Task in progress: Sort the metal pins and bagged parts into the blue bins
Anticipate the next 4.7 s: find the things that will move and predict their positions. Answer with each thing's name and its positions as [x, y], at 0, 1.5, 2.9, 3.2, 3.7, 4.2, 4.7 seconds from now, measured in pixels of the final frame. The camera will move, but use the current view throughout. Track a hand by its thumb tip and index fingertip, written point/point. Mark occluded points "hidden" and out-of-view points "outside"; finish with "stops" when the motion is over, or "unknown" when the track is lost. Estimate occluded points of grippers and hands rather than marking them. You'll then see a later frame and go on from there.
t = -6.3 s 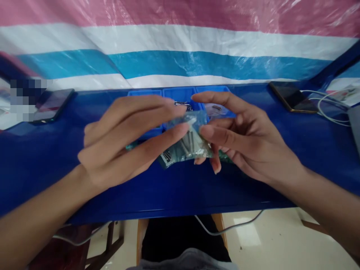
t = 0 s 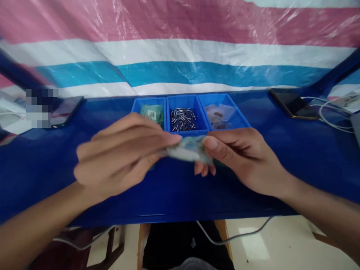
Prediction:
green bag of pins and white parts: [188, 150] [185, 142] [152, 117] stops
green bag of pins and white parts: hidden hidden [213, 155] [184, 158] [193, 130] [187, 130] [187, 135]
left hand: [173, 149]/[178, 133] [184, 151]/[177, 155] [151, 121]/[158, 115] [155, 122]/[157, 114] [159, 124]/[157, 88] [173, 132]/[171, 134] [175, 139]/[188, 125]
right hand: [195, 144]/[198, 166] [207, 143]/[188, 138] [225, 168]/[197, 160] [200, 162]/[182, 157] [197, 123]/[197, 114] unknown

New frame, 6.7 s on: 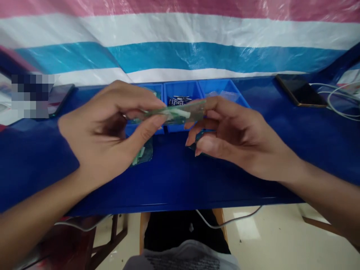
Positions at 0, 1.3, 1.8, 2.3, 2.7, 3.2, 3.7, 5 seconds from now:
green bag of pins and white parts: [172, 115] [203, 120] [144, 89] [148, 99] stops
green bag of pins and white parts: hidden hidden [203, 141] [199, 141] [205, 132] [193, 135] [192, 115] [180, 120]
left hand: [169, 121]/[164, 110] [167, 129]/[181, 110] [140, 93]/[141, 98] [145, 104]/[145, 106] [154, 117]/[169, 107] unknown
right hand: [191, 149]/[184, 121] [200, 127]/[212, 139] [193, 128]/[188, 141] [202, 149]/[185, 140] [203, 126]/[193, 129] [204, 123]/[197, 115] [203, 127]/[199, 107] [202, 128]/[194, 159]

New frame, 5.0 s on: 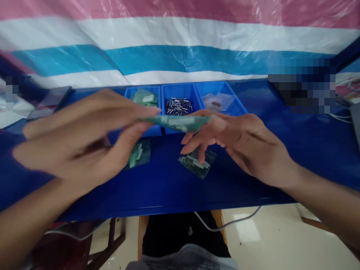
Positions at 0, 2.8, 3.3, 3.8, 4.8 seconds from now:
green bag of pins and white parts: [175, 122] [142, 102] [142, 102] hidden hidden
green bag of pins and white parts: [197, 161] [178, 129] [198, 124] [138, 108] [144, 107]
right hand: [197, 130]/[190, 161] [199, 134]/[177, 114] [193, 136]/[194, 145] [159, 182]/[147, 166] unknown

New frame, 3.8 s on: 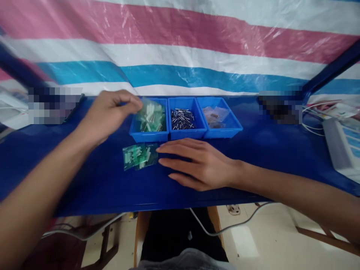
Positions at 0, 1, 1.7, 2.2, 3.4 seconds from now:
green bag of pins and white parts: [151, 116] [159, 116] stops
green bag of pins and white parts: [147, 155] hidden [188, 142] [195, 143] [190, 142]
left hand: [144, 104]/[143, 111] [166, 133]/[173, 103] [180, 135]/[187, 134] [180, 148]/[195, 141] [181, 140]/[184, 133]

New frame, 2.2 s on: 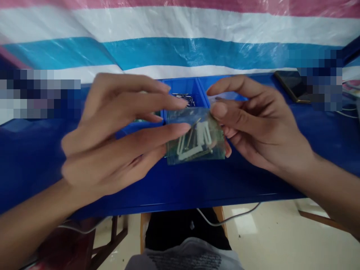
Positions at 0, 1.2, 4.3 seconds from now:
green bag of pins and white parts: [195, 136] [187, 135] hidden
green bag of pins and white parts: [114, 157] [114, 157] [190, 133]
left hand: [174, 143]/[193, 134] [173, 132]/[174, 122] [178, 129]/[169, 110]
right hand: [207, 111]/[211, 95] [206, 142]/[207, 168] [197, 137]/[209, 139]

